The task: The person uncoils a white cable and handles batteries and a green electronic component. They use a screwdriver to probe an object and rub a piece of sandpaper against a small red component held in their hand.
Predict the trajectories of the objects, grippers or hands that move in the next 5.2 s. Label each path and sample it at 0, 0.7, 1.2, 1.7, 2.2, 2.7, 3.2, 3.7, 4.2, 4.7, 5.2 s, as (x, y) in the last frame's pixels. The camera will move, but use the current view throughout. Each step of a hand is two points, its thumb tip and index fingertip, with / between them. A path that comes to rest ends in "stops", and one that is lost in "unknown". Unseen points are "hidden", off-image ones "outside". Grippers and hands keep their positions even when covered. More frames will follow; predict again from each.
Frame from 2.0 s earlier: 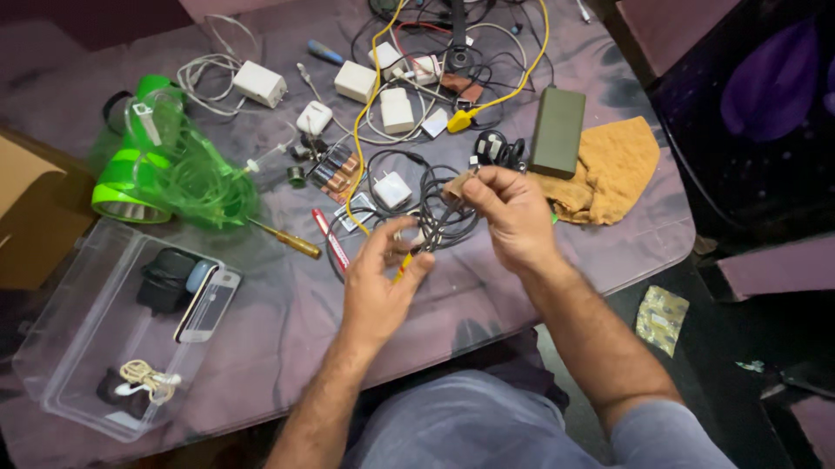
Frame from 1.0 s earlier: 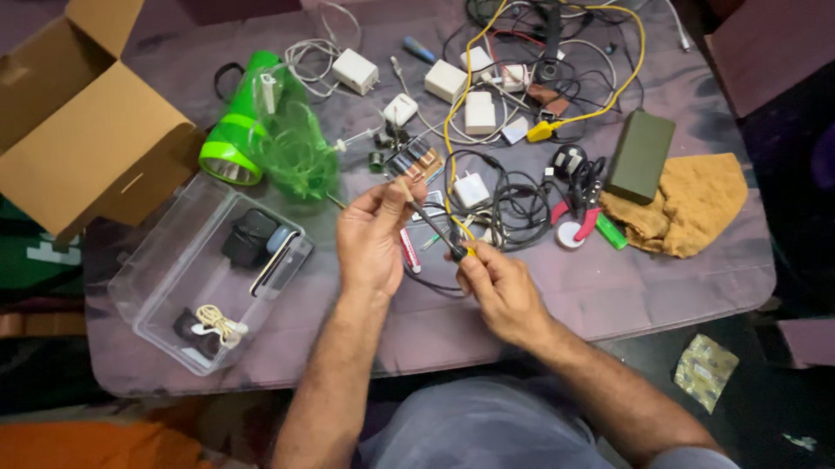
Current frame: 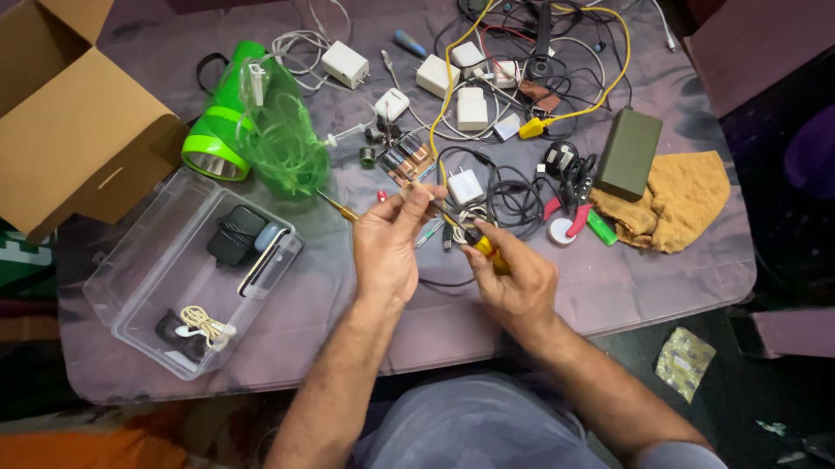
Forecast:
yellow-handled soldering iron: (475, 237) (471, 246) (471, 238) (478, 240) (501, 248) (449, 244) (443, 245) (445, 249) (472, 264) (468, 255) (472, 256)
small piece of sandpaper: (420, 190) (425, 185) (430, 185) (435, 183) (488, 190) (482, 196) (476, 209) (477, 205) (495, 201) (503, 196) (509, 196)
left hand: (419, 194)/(429, 190) (421, 193)/(430, 186) (425, 191)/(433, 183) (431, 193)/(435, 183) (488, 233)/(486, 212) (458, 251)/(445, 247) (456, 248)/(437, 254) (459, 253)/(437, 249) (462, 263)/(473, 284) (474, 263)/(455, 256) (464, 248)/(469, 269)
right hand: (471, 252)/(475, 233) (475, 243)/(458, 255) (480, 238)/(464, 248) (467, 248)/(477, 218) (494, 185)/(480, 191) (493, 198)/(488, 196) (486, 198)/(475, 208) (495, 201)/(478, 204) (521, 193)/(498, 205) (524, 191)/(499, 192) (528, 184)/(506, 192)

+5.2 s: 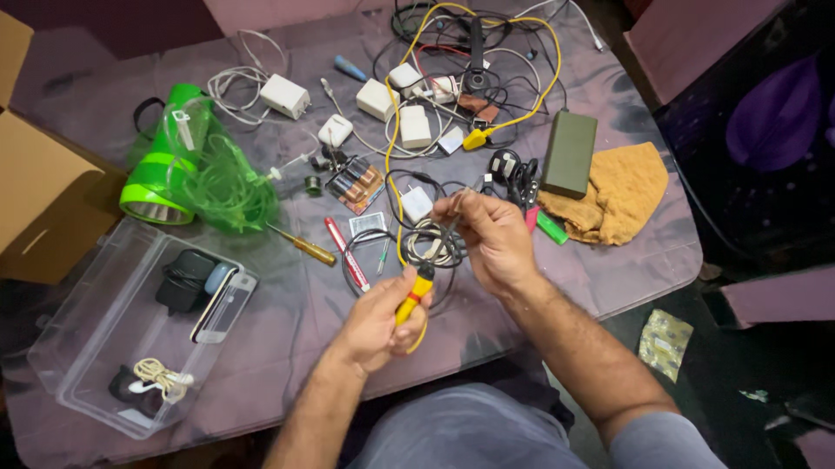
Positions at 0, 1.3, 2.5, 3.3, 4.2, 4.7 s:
yellow-handled soldering iron: (425, 272) (433, 244) (444, 252) (447, 255) (439, 251) (423, 249)
small piece of sandpaper: (454, 208) (490, 169) (496, 170) (499, 169) (494, 164) (545, 149)
left hand: (416, 266)/(425, 285) (427, 252)/(420, 259) (426, 253)/(424, 268) (425, 256)/(423, 270) (431, 262)/(420, 266) (420, 262)/(410, 266)
right hand: (470, 195)/(451, 205) (507, 161)/(485, 166) (514, 162)/(491, 169) (514, 158)/(491, 166) (514, 157)/(491, 164) (560, 137)/(540, 131)

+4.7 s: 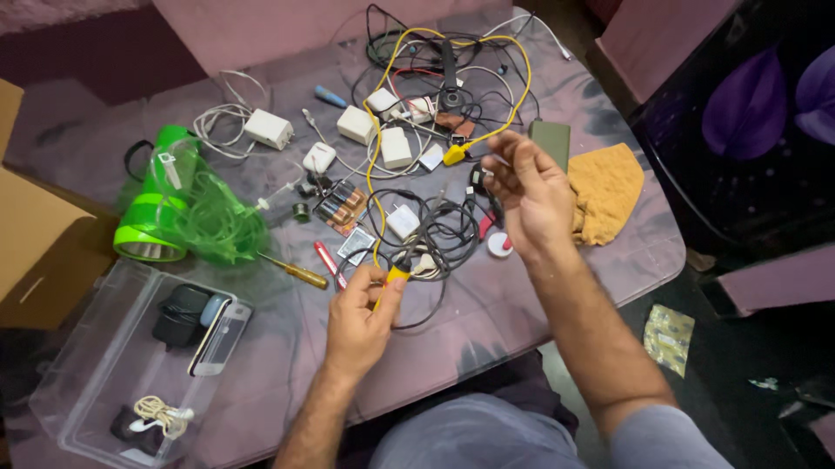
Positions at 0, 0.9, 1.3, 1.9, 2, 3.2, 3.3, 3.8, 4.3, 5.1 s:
yellow-handled soldering iron: (403, 266) (398, 294) (403, 298) (431, 314) (435, 318) (451, 325) stops
small piece of sandpaper: (511, 159) (487, 236) (494, 257) (537, 251) (529, 263) (485, 293) (481, 287) (481, 283) (487, 281) (489, 277)
left hand: (400, 279)/(392, 284) (399, 300)/(395, 291) (408, 302)/(405, 295) (440, 317)/(427, 312) (444, 320)/(429, 315) (460, 336)/(446, 329) (460, 335)/(446, 329) (459, 327)/(442, 318) stops
right hand: (524, 146)/(505, 142) (485, 250)/(486, 222) (492, 271)/(502, 252) (540, 265)/(537, 257) (540, 274)/(539, 268) (483, 290)/(487, 281) (484, 296)/(485, 282) (495, 307)/(482, 282) stops

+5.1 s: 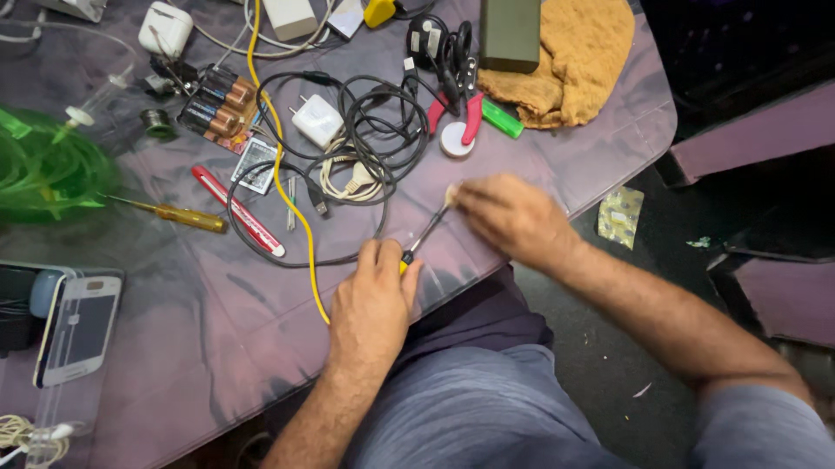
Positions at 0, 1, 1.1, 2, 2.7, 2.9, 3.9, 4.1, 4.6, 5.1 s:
left hand: (419, 264)/(395, 257) (417, 266)/(396, 258) (416, 266)/(397, 260) (409, 268)/(400, 260) (413, 267)/(400, 256) (414, 267)/(398, 256) (416, 266)/(395, 255) (417, 266)/(396, 253) (416, 266)/(392, 248) (417, 264)/(390, 239)
right hand: (465, 224)/(449, 198) (465, 224)/(448, 197) (467, 216)/(452, 188) (464, 223)/(447, 195) (463, 220)/(450, 198) (474, 204)/(463, 188) (486, 199)/(478, 189) (474, 200)/(472, 187) (458, 219)/(453, 204) (451, 221)/(442, 198)

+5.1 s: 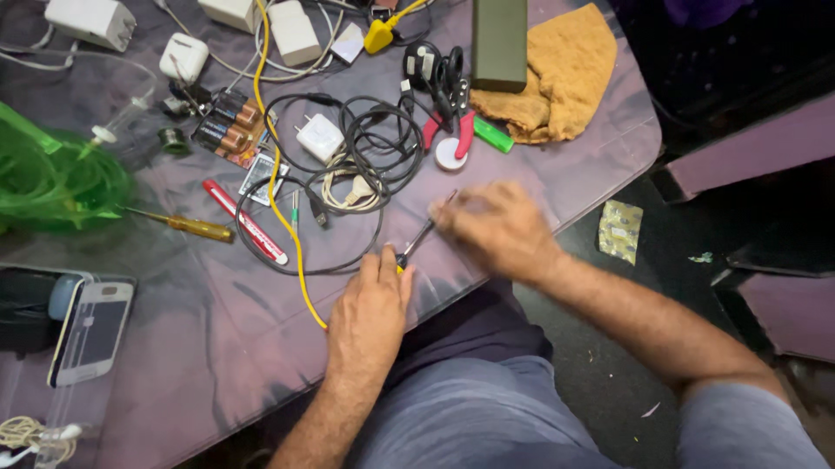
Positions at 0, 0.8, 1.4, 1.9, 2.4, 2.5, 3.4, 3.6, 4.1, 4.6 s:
small piece of sandpaper: (438, 212) (443, 209) (442, 209) (453, 192) (444, 199) (437, 214) (430, 212) (428, 220) (436, 205) (441, 193)
left hand: (414, 274)/(389, 250) (412, 272)/(387, 247) (411, 276)/(387, 250) (411, 278)/(388, 250) (411, 275)/(383, 252) (410, 273)/(383, 263) (397, 260)/(376, 270) (400, 260)/(377, 268) (403, 265)/(380, 271) (406, 272)/(381, 275)

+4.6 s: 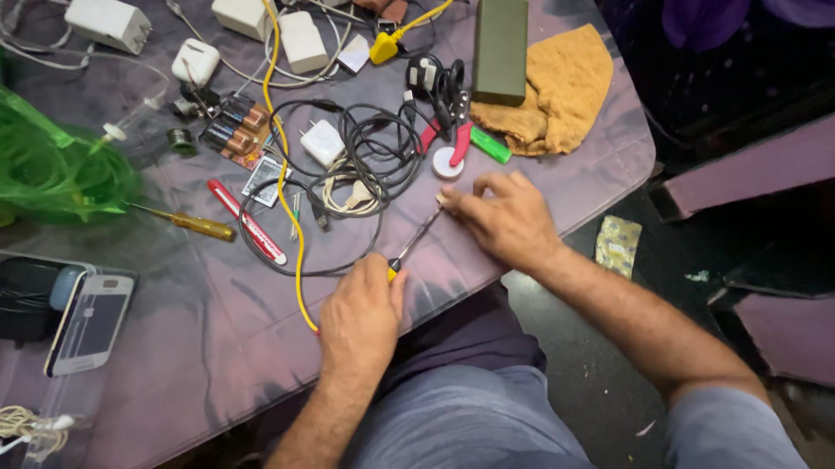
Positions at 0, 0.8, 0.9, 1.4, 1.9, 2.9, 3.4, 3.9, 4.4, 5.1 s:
yellow-handled soldering iron: (394, 264) (391, 262) (392, 262) (388, 264) (386, 267) (387, 272) (383, 272) (379, 272) (382, 270) (387, 269)
small piece of sandpaper: (442, 199) (427, 222) (444, 199) (441, 200) (432, 216) (432, 221) (440, 203) (443, 208) (474, 202) (426, 232)
left hand: (406, 275)/(381, 277) (393, 281)/(385, 262) (391, 283)/(382, 259) (383, 287)/(386, 262) (388, 291)/(388, 266) (387, 285)/(379, 261) (384, 282)/(380, 269) (382, 279)/(376, 273) (382, 286)/(369, 260) (392, 284)/(375, 254)
right hand: (450, 230)/(434, 214) (449, 230)/(432, 215) (453, 229)/(436, 212) (452, 226)/(435, 213) (450, 231)/(434, 210) (462, 230)/(436, 212) (461, 232)/(434, 217) (448, 236)/(438, 220) (488, 203)/(487, 188) (439, 248)/(430, 229)

